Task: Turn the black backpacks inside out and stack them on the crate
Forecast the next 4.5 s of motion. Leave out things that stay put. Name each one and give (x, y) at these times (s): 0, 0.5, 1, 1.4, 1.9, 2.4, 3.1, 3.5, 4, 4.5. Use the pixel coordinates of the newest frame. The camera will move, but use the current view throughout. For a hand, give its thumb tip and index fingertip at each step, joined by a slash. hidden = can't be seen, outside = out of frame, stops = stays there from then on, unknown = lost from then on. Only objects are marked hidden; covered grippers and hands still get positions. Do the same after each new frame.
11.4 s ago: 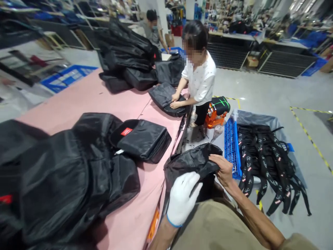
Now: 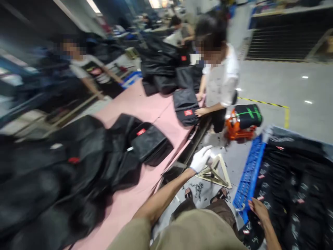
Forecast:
black backpack with red label: (151, 144) (156, 144) (172, 171) (160, 164) (154, 157) (156, 160) (177, 184) (206, 204) (216, 188) (205, 181)
left hand: (208, 152)/(212, 148) (145, 166)/(146, 157) (150, 214)/(156, 204) (138, 210)/(145, 198) (118, 171)/(114, 167) (110, 182)/(111, 179) (154, 188)/(164, 176) (190, 188)/(194, 165) (198, 158)/(204, 148) (202, 148)/(197, 153)

